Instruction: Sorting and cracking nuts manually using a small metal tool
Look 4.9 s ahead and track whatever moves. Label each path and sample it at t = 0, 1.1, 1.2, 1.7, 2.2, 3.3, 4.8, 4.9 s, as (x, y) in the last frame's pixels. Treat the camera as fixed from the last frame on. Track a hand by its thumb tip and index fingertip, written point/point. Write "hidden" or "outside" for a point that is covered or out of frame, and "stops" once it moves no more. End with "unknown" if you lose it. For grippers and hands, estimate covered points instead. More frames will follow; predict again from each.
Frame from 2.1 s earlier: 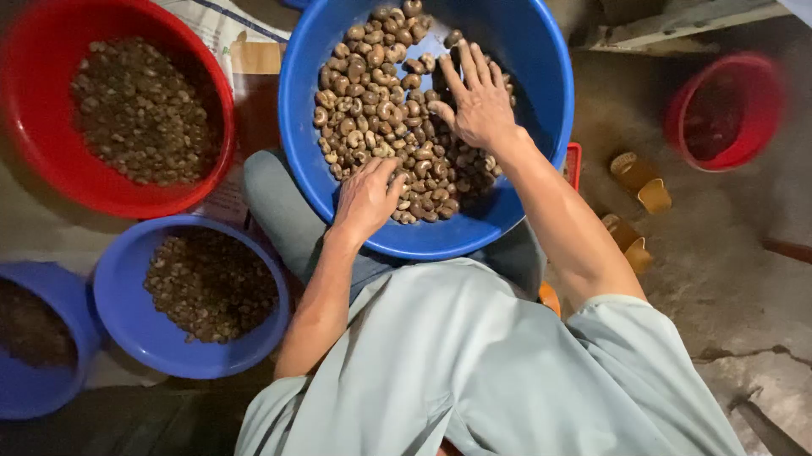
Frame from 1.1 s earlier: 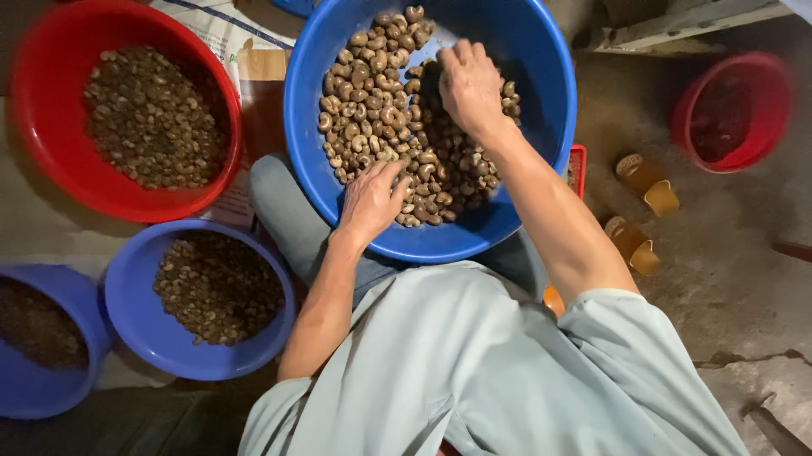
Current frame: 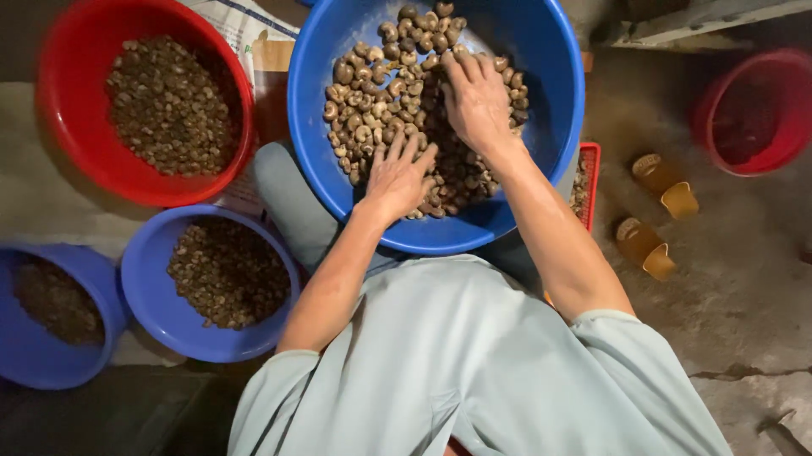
blue plastic basin of cashews: (435, 108) (433, 105) (434, 105) (436, 94) (432, 103) (701, 299) (601, 315) (601, 315)
left hand: (431, 180)/(434, 146) (328, 158)/(310, 136) (332, 153)/(309, 133) (320, 118)/(294, 94) (290, 130)/(262, 107) (307, 118)/(289, 104) (283, 188)/(262, 166) (279, 186)/(262, 172)
right hand: (446, 83)/(445, 53) (441, 67)/(441, 40) (499, 87)/(502, 53) (518, 222)/(501, 220) (484, 218)/(482, 216) (630, 346)/(630, 349) (585, 274)/(586, 270) (605, 250)/(611, 255)

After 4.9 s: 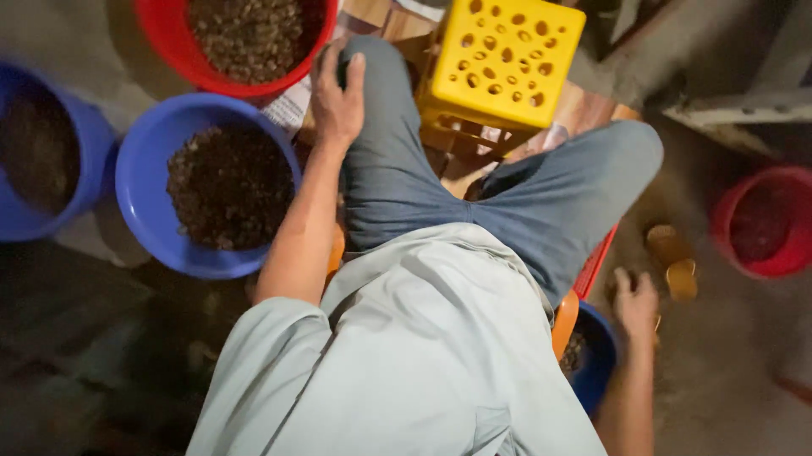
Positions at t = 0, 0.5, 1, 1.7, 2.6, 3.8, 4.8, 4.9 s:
left hand: (357, 57)/(344, 40) (346, 101)/(356, 114) (353, 175)/(344, 175) (339, 124)/(338, 119) outside outside outside outside
right hand: (620, 271)/(623, 281) (603, 137)/(636, 119) (583, 103)/(623, 85) (597, 139)/(616, 126) (606, 114)/(620, 100) (607, 114)/(616, 109) (621, 110)/(634, 101) (621, 111)/(636, 101)

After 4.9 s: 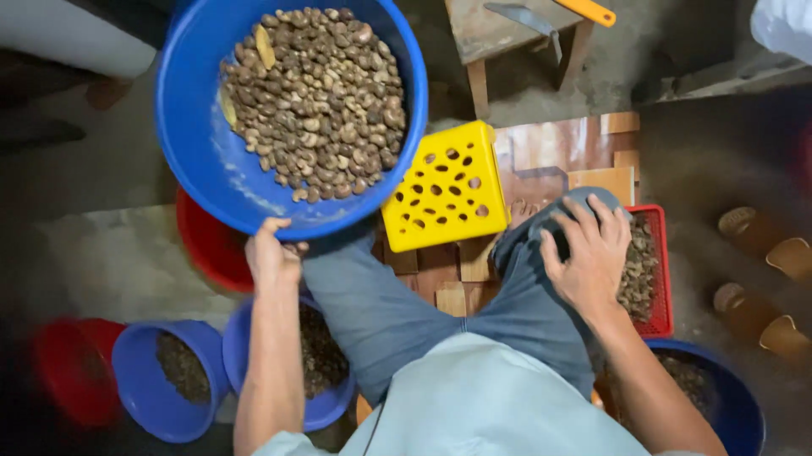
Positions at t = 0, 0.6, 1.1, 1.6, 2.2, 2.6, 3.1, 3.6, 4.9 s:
blue plastic basin of cashews: (292, 109) (434, 210) (431, 229) (433, 220) (439, 206) (438, 201) (449, 194) (436, 193) (428, 200)
dry yellow leaves: (265, 46) (265, 46) (265, 46) (265, 46) (265, 46) (415, 153) (352, 101) hidden hidden
left hand: (291, 217)/(278, 218) (406, 308)/(405, 297) (407, 322)/(411, 312) (359, 279)/(356, 270) (363, 175)/(364, 175) (420, 165)/(407, 161) (357, 93)/(356, 94) (411, 138)/(411, 127) (385, 271)/(389, 265)
right hand: (544, 230)/(553, 216) (558, 247)/(574, 220) (552, 265)/(569, 240) (550, 243)/(579, 213) (557, 238)/(584, 203) (558, 237)/(584, 202) (559, 230)/(587, 198) (561, 226)/(586, 196) (561, 179)/(572, 157)

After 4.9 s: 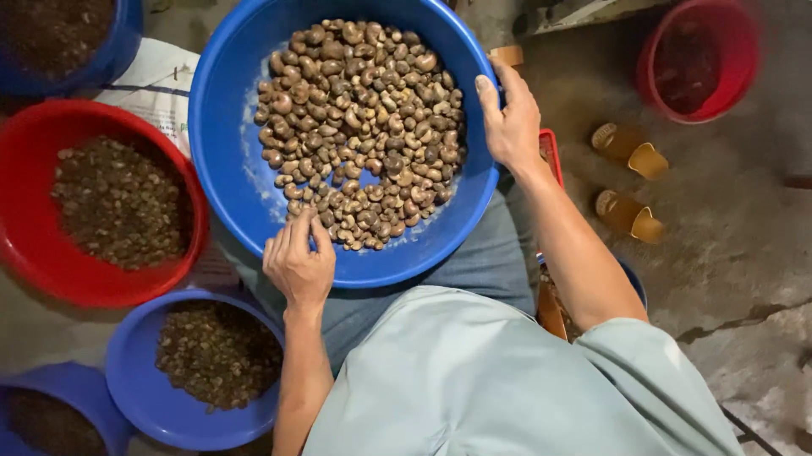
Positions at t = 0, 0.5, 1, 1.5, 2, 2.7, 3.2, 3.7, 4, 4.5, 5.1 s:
blue plastic basin of cashews: (345, 130) (351, 128) (346, 133) (360, 129) (356, 151) stops
small grey metal blade: hidden hidden outside (392, 66) (378, 212) (326, 207) (330, 179) (322, 186) (319, 190) (327, 188) (318, 182)
left hand: (311, 219)/(315, 212) (318, 215)/(315, 205) (314, 223)/(312, 217) (323, 218)/(314, 203) (371, 210)/(372, 194) (329, 192)/(351, 191) (349, 163)/(347, 152) (343, 164)/(343, 152) (339, 167)/(346, 156) (346, 173)/(356, 159) (332, 169)/(338, 153)
right hand: (482, 81)/(487, 61) outside outside (495, 77)/(485, 82) (388, 230)/(399, 227) (374, 132)/(374, 121) (373, 145)/(372, 146) (363, 155)/(359, 144) (366, 158)/(364, 144) (368, 166)/(363, 145) (364, 166)/(360, 160)

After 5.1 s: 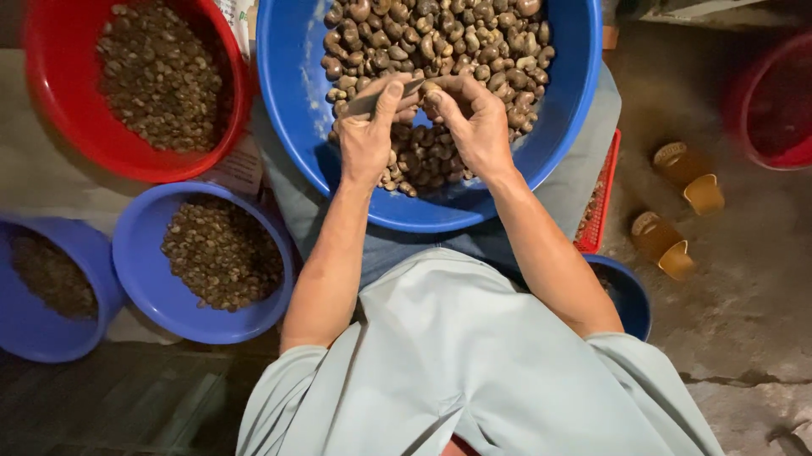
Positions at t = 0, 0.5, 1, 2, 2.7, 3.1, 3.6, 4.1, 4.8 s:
small grey metal blade: (378, 100) (386, 101) (366, 109) (377, 135) (387, 148) (386, 148) (388, 149) (377, 142) (362, 137)
left hand: (397, 88)/(408, 74) (398, 88)/(412, 82) (377, 106)/(384, 96) (397, 130)/(405, 113) (413, 139)/(428, 125) (413, 137)/(425, 126) (412, 138)/(426, 129) (402, 136)/(415, 119) (381, 126)/(391, 110)
right hand: (433, 95)/(429, 89) (436, 94)/(442, 100) (652, 161)/(653, 163) (466, 123)/(455, 111) (437, 146)/(438, 120) (433, 149)/(438, 122) (441, 145)/(442, 127) (592, 254)/(600, 262) (453, 145)/(422, 119)

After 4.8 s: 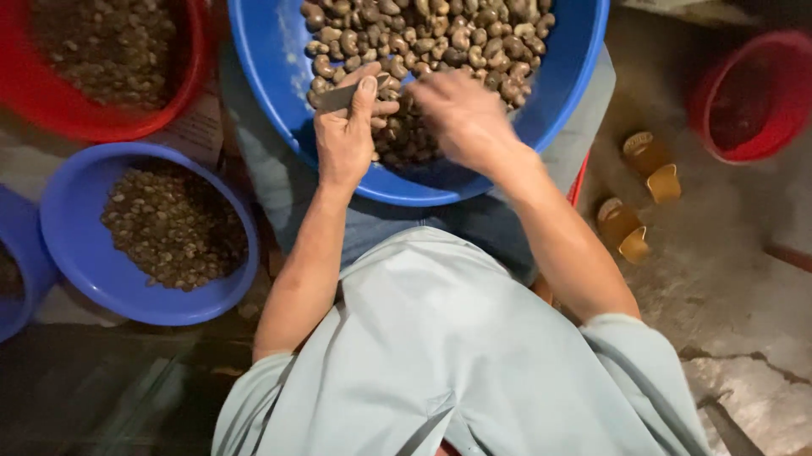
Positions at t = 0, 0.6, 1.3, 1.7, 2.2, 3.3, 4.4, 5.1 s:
small grey metal blade: (345, 96) (379, 113) (379, 117) (379, 116) (371, 111) (361, 99) (341, 93) (386, 112)
left hand: (368, 84)/(378, 68) (408, 108)/(424, 92) (411, 109)/(428, 99) (414, 109)/(429, 99) (403, 104)/(415, 93) (390, 88)/(401, 80) (359, 71)/(372, 58) (414, 100)/(425, 88)
right hand: (441, 114)/(410, 82) (449, 96)/(442, 89) (422, 118)/(433, 85) (422, 119)/(431, 88) (427, 116)/(437, 89) (568, 226)/(565, 239) (394, 123)/(388, 115) (420, 104)/(426, 70)

